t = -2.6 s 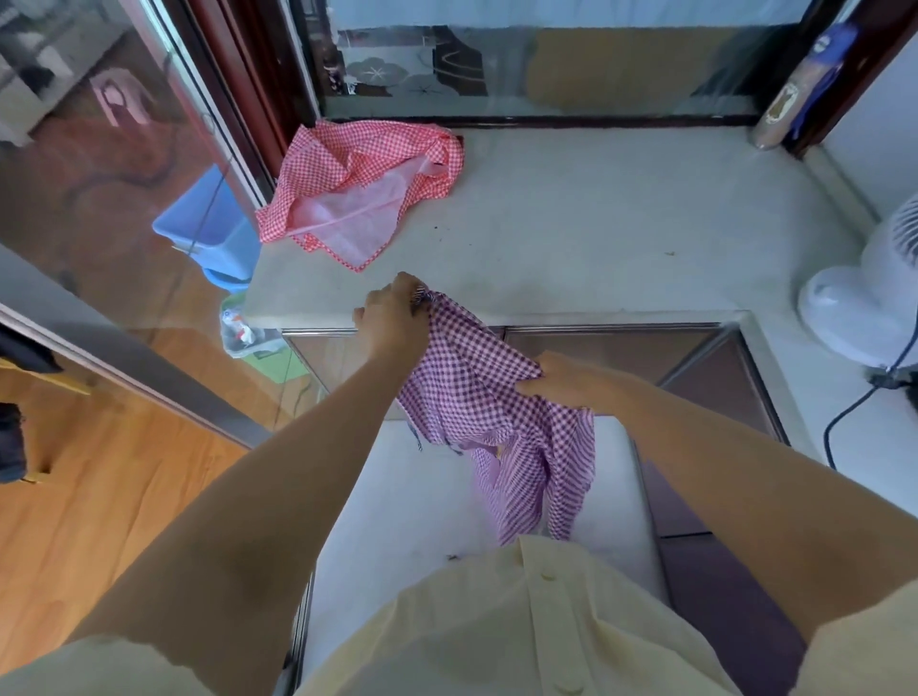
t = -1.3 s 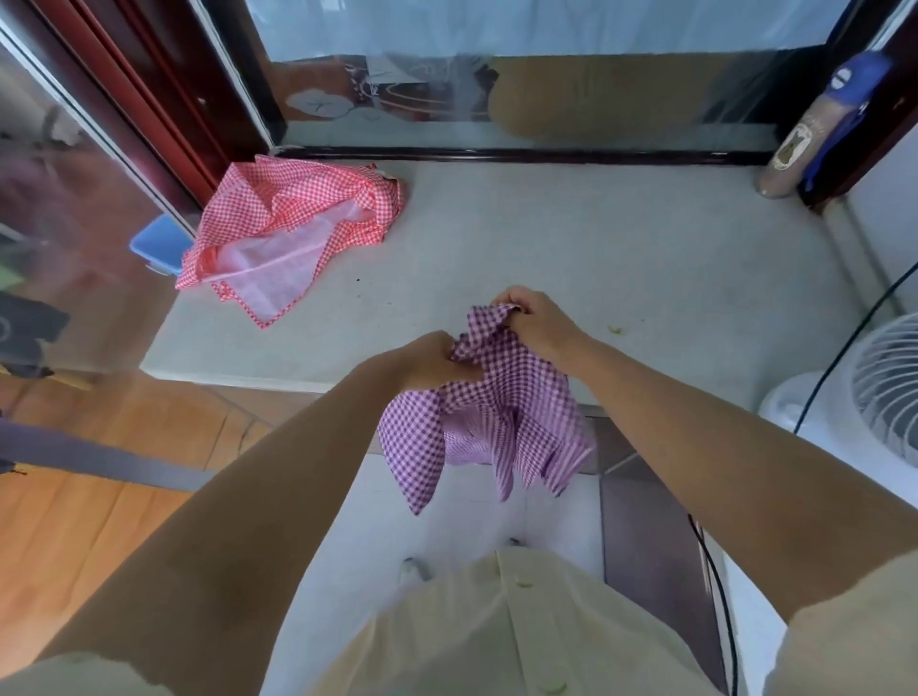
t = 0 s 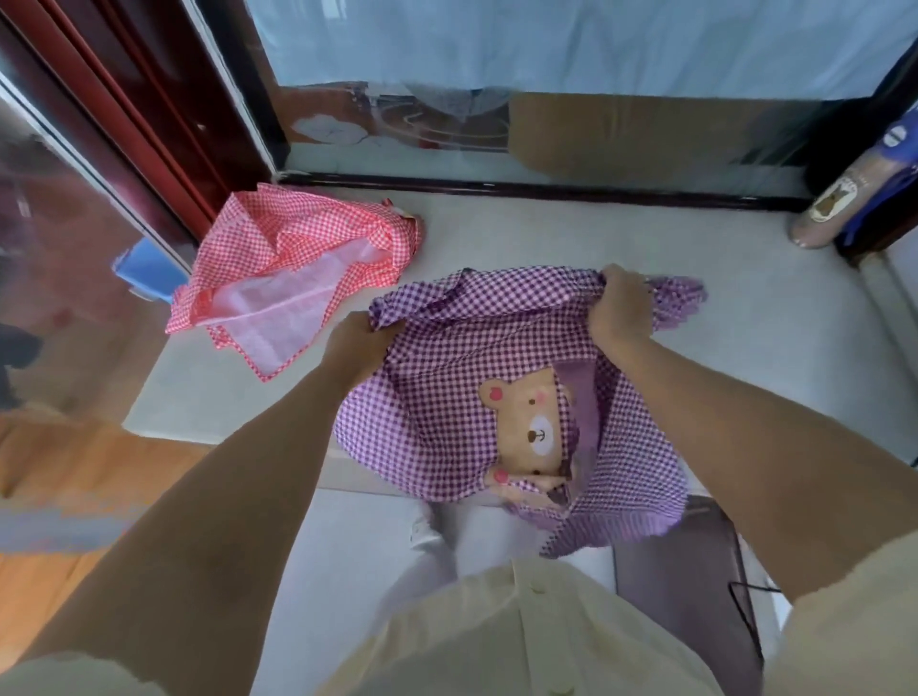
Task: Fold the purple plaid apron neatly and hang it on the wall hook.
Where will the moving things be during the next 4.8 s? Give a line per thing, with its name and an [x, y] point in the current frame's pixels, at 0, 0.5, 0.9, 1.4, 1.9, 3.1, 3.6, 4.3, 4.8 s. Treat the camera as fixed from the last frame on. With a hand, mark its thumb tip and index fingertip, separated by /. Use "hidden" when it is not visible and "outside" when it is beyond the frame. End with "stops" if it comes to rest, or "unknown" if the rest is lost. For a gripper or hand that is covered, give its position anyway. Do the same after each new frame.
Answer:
purple plaid apron: [509, 395] [442, 346] [454, 356] [476, 476] [442, 677] [410, 645] [370, 688] [353, 693] [335, 679]
left hand: [403, 318]/[392, 340] [351, 251]/[353, 268] [400, 252]/[402, 270] [473, 427]/[468, 436] [453, 658]/[455, 622] [386, 637]/[398, 592] [367, 597]/[375, 572] [335, 618]/[350, 597] [307, 608]/[326, 579]
right hand: [606, 295]/[602, 288] [479, 264]/[484, 263] [492, 311]/[497, 323] [520, 460]/[541, 405] [492, 647]/[473, 562] [488, 508]/[476, 487] [449, 632]/[442, 666] [439, 647]/[426, 652] [420, 630]/[425, 618]

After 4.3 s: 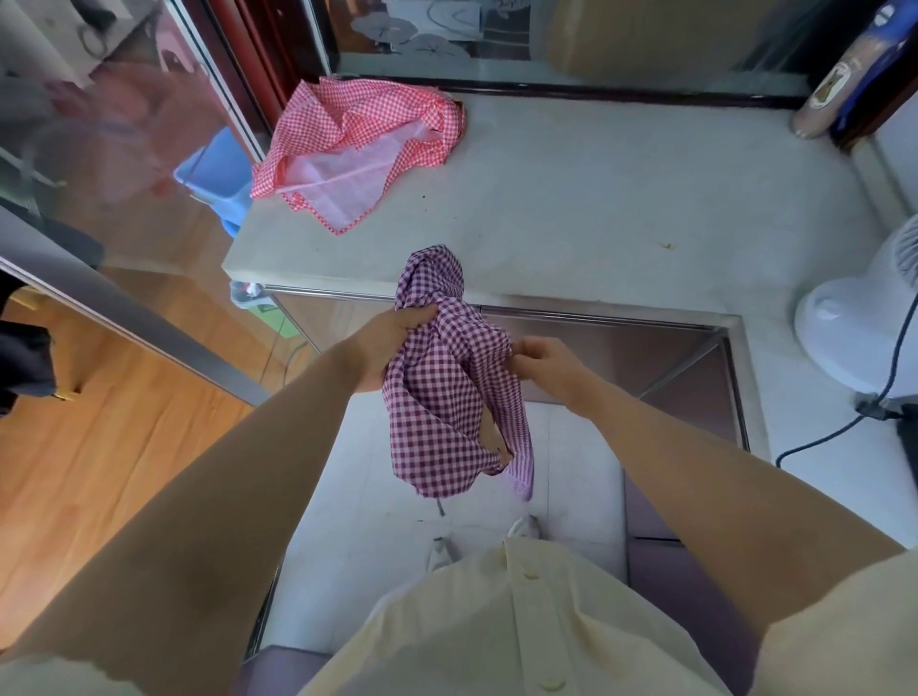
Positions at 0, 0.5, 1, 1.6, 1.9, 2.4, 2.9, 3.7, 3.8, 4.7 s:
purple plaid apron: [448, 385] [433, 380] [437, 366] [420, 346] [421, 353] [430, 384] [492, 420] [501, 356] [508, 349] [512, 182]
left hand: [441, 312]/[443, 322] [421, 305]/[424, 312] [413, 292]/[411, 296] [407, 287]/[416, 292] [400, 289]/[408, 292] [378, 310]/[375, 318] [503, 356]/[515, 341] [461, 323]/[442, 315] [441, 310]/[433, 302] [458, 123]/[437, 126]
right hand: [507, 364]/[498, 365] [492, 355]/[495, 351] [494, 352]/[493, 346] [465, 361]/[451, 345] [464, 361]/[458, 360] [491, 362]/[505, 366] [489, 349]/[486, 357] [619, 363]/[628, 362] [633, 333]/[639, 334] [593, 145]/[608, 148]

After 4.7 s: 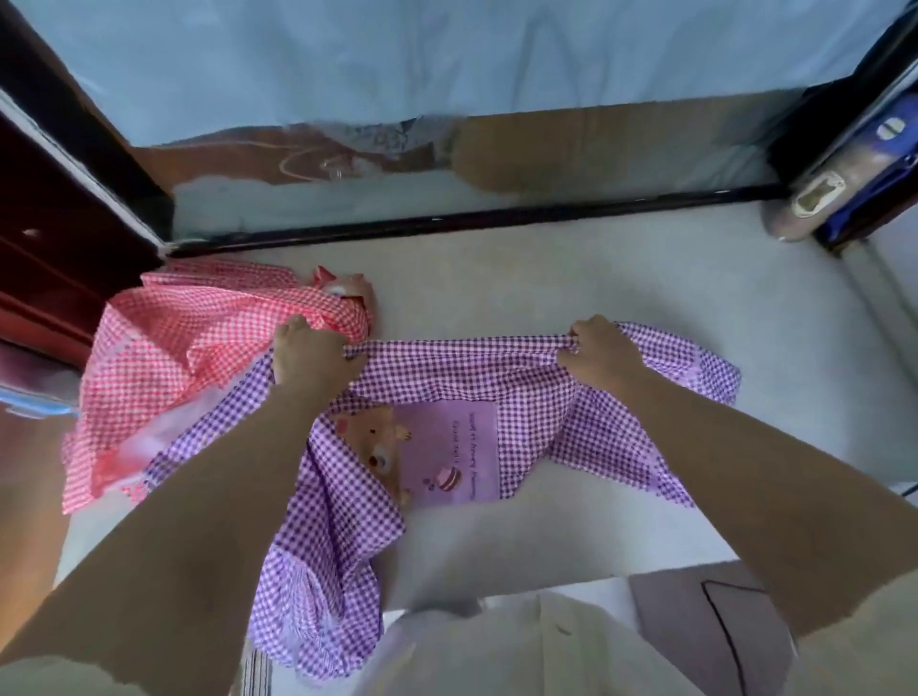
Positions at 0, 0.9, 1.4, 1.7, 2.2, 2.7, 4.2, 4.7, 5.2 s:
purple plaid apron: [459, 423] [499, 403] [543, 413] [545, 417] [543, 417] [545, 417] [560, 401] [553, 396] [576, 391]
left hand: [363, 353]/[334, 354] [485, 405]/[463, 363] [534, 418]/[499, 387] [540, 363]/[540, 334] [561, 367]/[551, 319] [576, 348]/[545, 314] [579, 340]/[563, 319] [566, 324]/[553, 318] [591, 321]/[574, 309]
right hand: [558, 350]/[576, 343] [565, 405]/[594, 367] [654, 385]/[650, 367] [637, 339]/[629, 306] [642, 353]/[640, 366] [623, 338]/[609, 360] [677, 360]/[694, 356] [709, 304]/[711, 286] [728, 292]/[746, 302]

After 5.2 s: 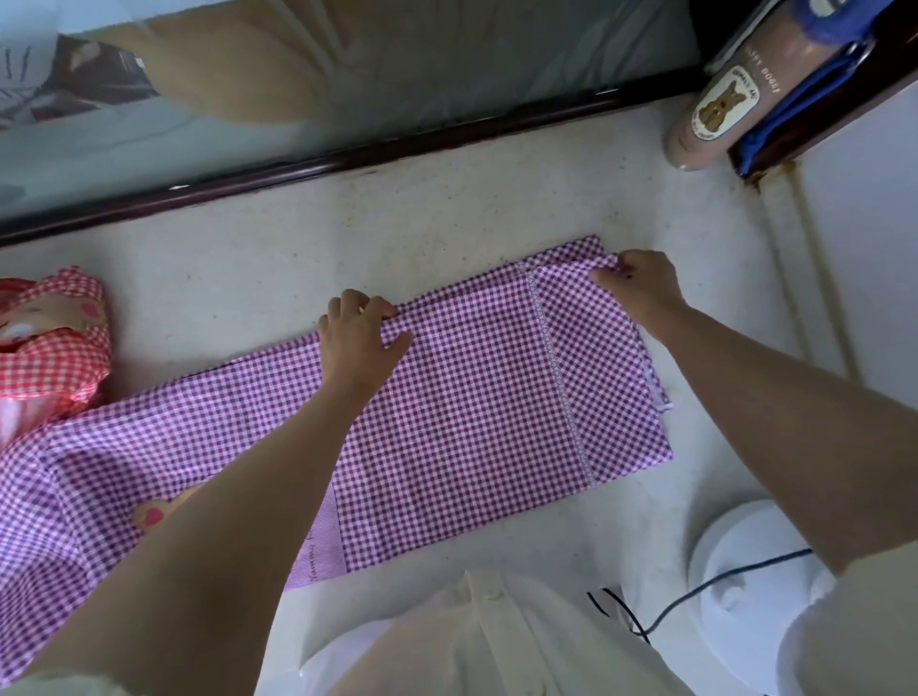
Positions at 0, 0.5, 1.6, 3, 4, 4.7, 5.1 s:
purple plaid apron: [380, 438] [430, 417] [484, 403] [486, 390] [447, 387] [423, 417] [416, 428]
left hand: [407, 331]/[388, 312] [445, 292]/[437, 296] [559, 243]/[551, 249] [543, 231]/[532, 245] [507, 243]/[502, 246] [471, 287]/[455, 270] [469, 310]/[460, 297]
right hand: [591, 269]/[610, 287] [604, 252]/[612, 297] [636, 407]/[616, 394] [615, 325]/[635, 362] [595, 225]/[598, 227] [599, 267]/[612, 268] [530, 288]/[529, 274]

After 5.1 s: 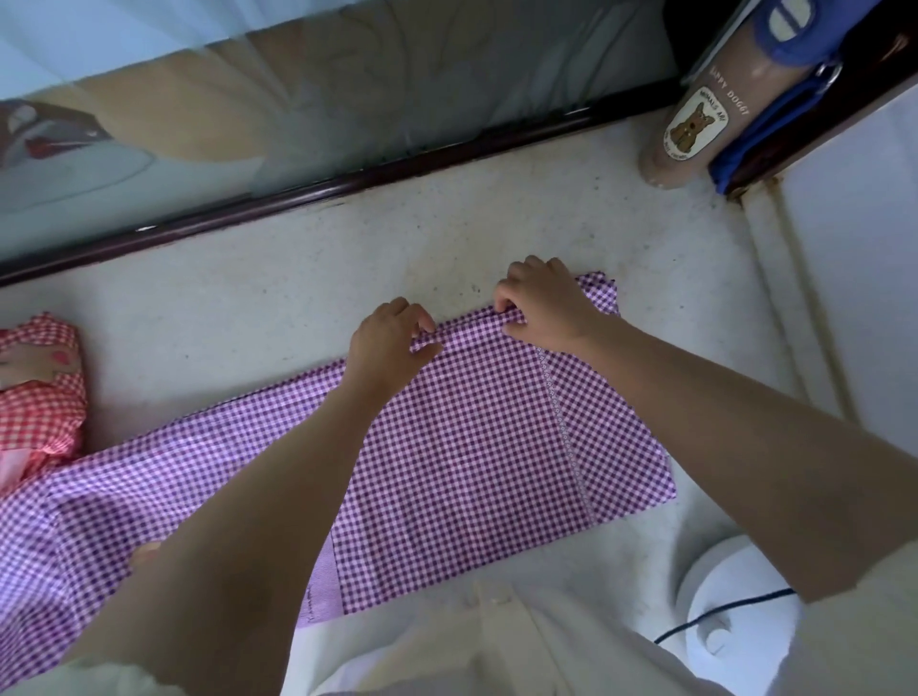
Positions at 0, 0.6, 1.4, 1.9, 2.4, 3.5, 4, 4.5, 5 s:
purple plaid apron: [387, 466] [384, 464] [346, 477] [365, 464] [352, 473] [305, 496] [257, 509] [278, 501] [314, 524]
left hand: [439, 343]/[431, 330] [418, 321]/[413, 321] [385, 424]/[366, 383] [416, 418]/[402, 374] [332, 481]/[309, 440] [143, 628]/[118, 616] [83, 549]/[103, 542] [72, 580]/[84, 588] [24, 523]/[14, 479]
right hand: [502, 317]/[501, 303] [511, 292]/[508, 288] [415, 446]/[402, 400] [430, 440]/[431, 391] [369, 471]/[359, 421] [208, 549]/[242, 532] [173, 487]/[183, 496] [195, 540]/[215, 536] [228, 484]/[224, 494]

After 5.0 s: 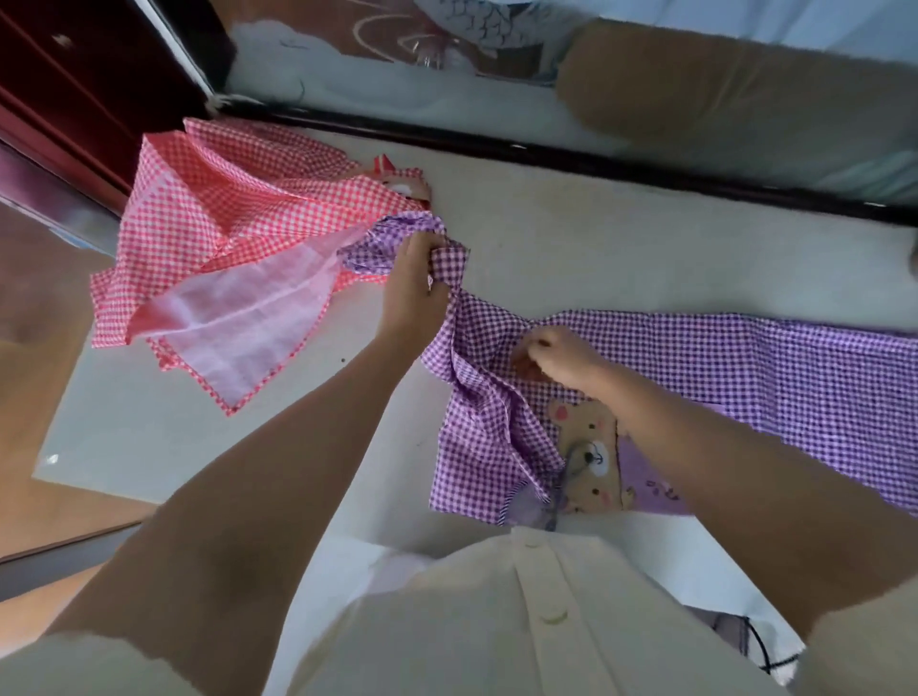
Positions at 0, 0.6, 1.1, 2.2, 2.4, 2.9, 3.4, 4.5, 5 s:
purple plaid apron: [631, 395] [639, 381] [661, 391] [570, 398] [565, 397] [580, 397] [578, 401] [548, 402] [582, 405]
left hand: [431, 288]/[443, 254] [474, 235]/[465, 220] [462, 346]/[472, 329] [376, 363]/[317, 344] [312, 389]/[309, 378] [379, 396]/[363, 351] [388, 445]/[359, 387] [370, 431]/[369, 399] [403, 419]/[413, 370]
right hand: [526, 346]/[512, 355] [533, 261]/[542, 269] [577, 260]/[578, 274] [513, 390]/[541, 389] [501, 404]/[547, 375] [524, 425]/[560, 385] [510, 460]/[530, 418] [540, 433]/[564, 422] [556, 346]/[565, 338]

